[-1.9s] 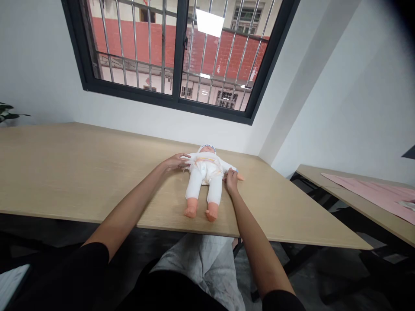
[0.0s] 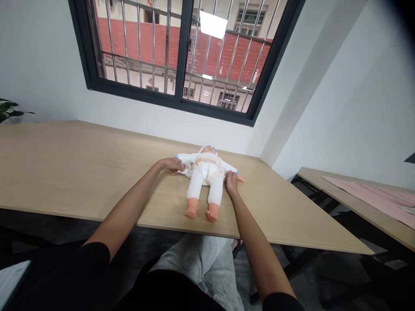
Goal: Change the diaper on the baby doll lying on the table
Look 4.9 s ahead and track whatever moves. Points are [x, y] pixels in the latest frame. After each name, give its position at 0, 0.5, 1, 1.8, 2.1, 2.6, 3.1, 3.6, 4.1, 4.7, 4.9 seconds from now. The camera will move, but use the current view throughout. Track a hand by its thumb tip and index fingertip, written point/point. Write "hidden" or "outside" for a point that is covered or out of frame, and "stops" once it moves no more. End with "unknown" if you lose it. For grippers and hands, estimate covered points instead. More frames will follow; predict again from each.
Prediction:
left hand: [186, 172]/[183, 171] [182, 177]/[176, 174] [181, 177]/[177, 173] [196, 156]/[195, 154] [200, 160]/[198, 157] [201, 162]/[199, 160] [203, 163]/[203, 162] [200, 157]/[201, 156] [206, 166]/[211, 160] stops

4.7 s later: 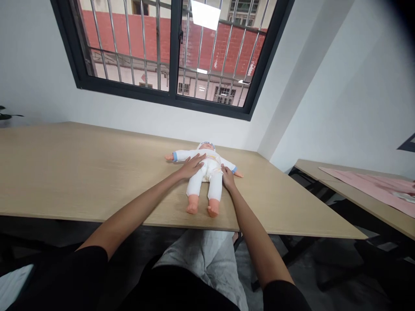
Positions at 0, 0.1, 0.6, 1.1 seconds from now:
left hand: [204, 163]/[207, 155] [204, 163]/[207, 156] [205, 162]/[205, 155] [202, 163]/[199, 153]

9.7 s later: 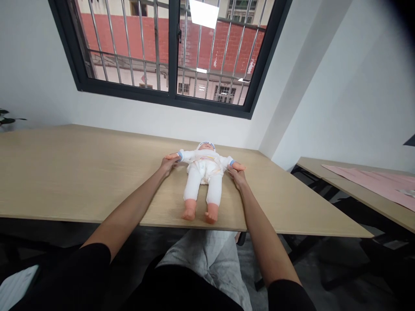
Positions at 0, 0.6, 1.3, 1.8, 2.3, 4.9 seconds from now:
left hand: [182, 158]/[179, 157] [178, 154]/[174, 152] [175, 155]/[172, 152] [173, 155]/[170, 151] [176, 157]/[172, 154] unknown
right hand: [228, 166]/[231, 163] [238, 162]/[236, 165] [236, 165]/[240, 168] [238, 165]/[241, 168] [236, 165]/[239, 165] [243, 165]/[240, 168]

